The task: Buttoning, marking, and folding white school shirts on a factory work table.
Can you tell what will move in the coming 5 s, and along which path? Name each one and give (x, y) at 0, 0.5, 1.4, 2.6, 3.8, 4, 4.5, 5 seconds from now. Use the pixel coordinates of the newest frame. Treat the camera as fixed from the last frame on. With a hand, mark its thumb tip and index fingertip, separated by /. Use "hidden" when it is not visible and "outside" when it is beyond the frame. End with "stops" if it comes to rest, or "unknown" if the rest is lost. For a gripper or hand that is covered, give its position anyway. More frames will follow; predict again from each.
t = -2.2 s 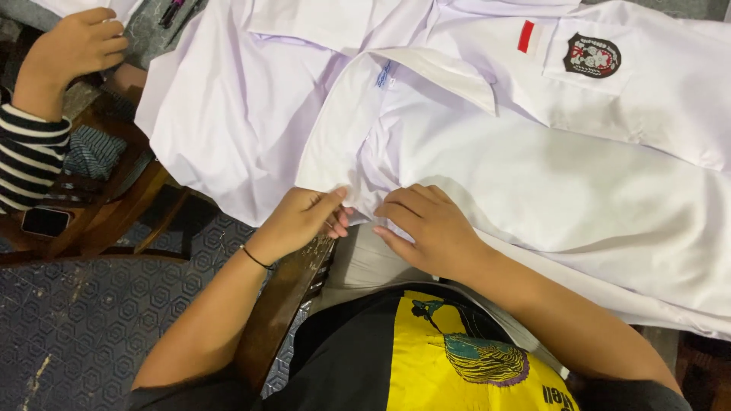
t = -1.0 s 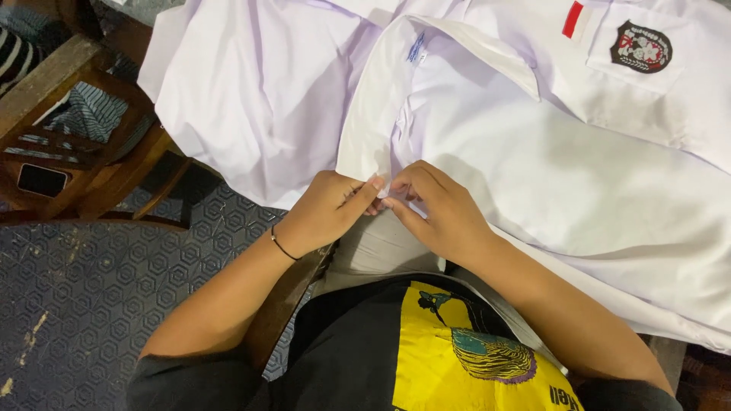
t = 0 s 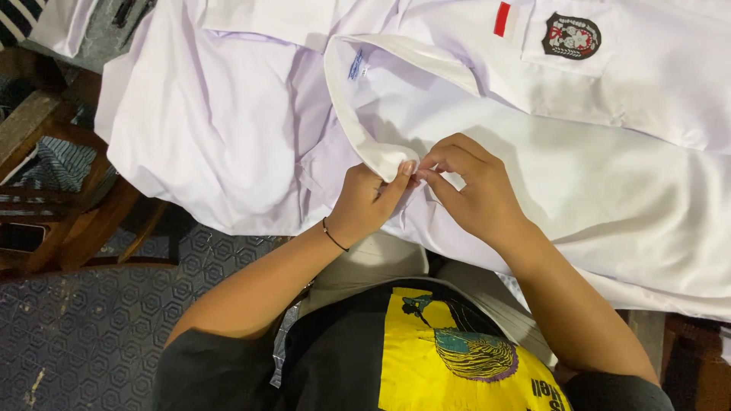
left hand: (413, 166)/(413, 180) (414, 171)/(407, 184) (411, 174)/(409, 184) (412, 176)/(407, 191) stops
right hand: (422, 170)/(422, 167) (431, 168)/(430, 170) (431, 178)/(435, 185) (435, 167)/(427, 156) (424, 167)/(423, 172) (438, 168)/(443, 177) (424, 167)/(420, 171) (433, 174)/(432, 178)

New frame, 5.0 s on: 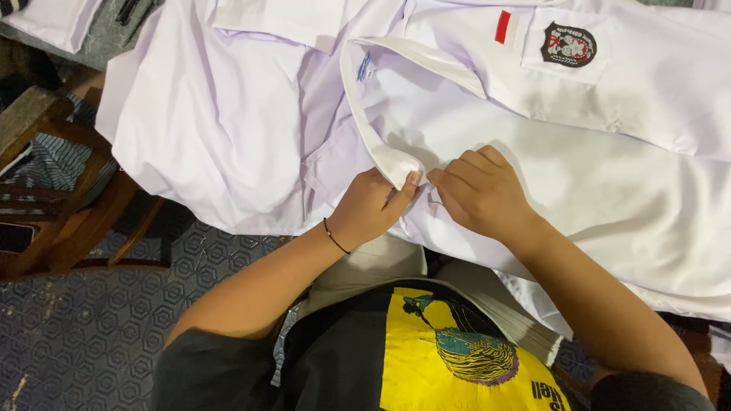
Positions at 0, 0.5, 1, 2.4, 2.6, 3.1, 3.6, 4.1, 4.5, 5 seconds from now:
right hand: (438, 174)/(437, 178) (450, 171)/(442, 160) (441, 178)/(439, 182) (431, 172)/(431, 175) (428, 182)/(431, 182) (432, 191)/(439, 193) (454, 187)/(455, 198) (433, 178)/(424, 178) (439, 180)/(426, 164) (439, 187)/(436, 192)

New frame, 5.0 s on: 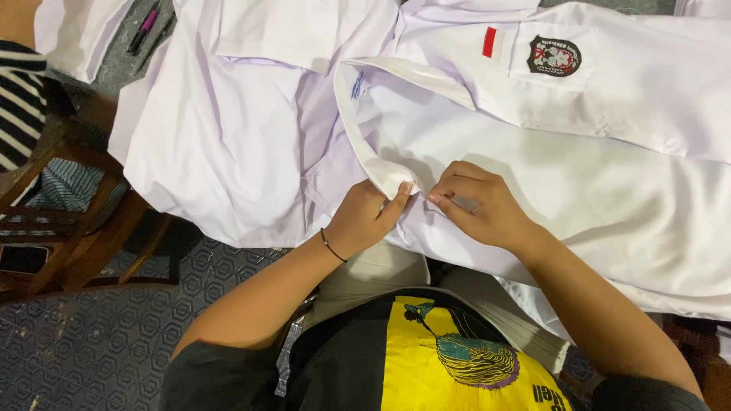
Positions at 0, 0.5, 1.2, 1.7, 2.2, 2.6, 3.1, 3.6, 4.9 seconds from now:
white school shirt with crest and flag patch: (553, 169) (554, 169) (552, 169) (553, 166) (554, 163) (561, 162) (578, 155) (581, 153) (574, 144)
left hand: (413, 189)/(406, 204) (410, 187)/(402, 201) (415, 189)/(407, 209) (412, 186)/(408, 207) (337, 159)/(340, 179) (315, 159)/(323, 186) (333, 112)/(336, 129) (338, 88)/(353, 98) (346, 76)/(353, 89)
right hand: (432, 195)/(429, 199) (419, 185)/(415, 187) (433, 182)/(432, 190) (436, 181)/(436, 187) (459, 225)/(462, 218) (536, 276)/(538, 246) (499, 333)/(502, 316) (503, 294)/(505, 256) (721, 149)/(725, 148)

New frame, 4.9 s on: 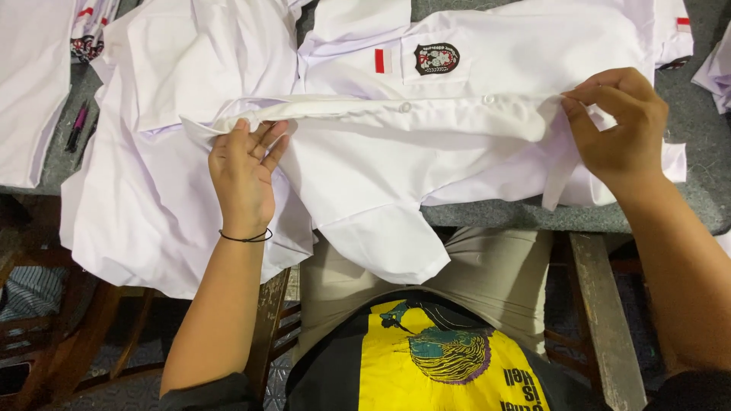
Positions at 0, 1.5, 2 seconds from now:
left hand: (241, 122)/(253, 131) (277, 192)/(287, 189) (280, 200)/(297, 202)
right hand: (568, 98)/(568, 96) (617, 162)/(598, 152) (618, 192)/(604, 175)

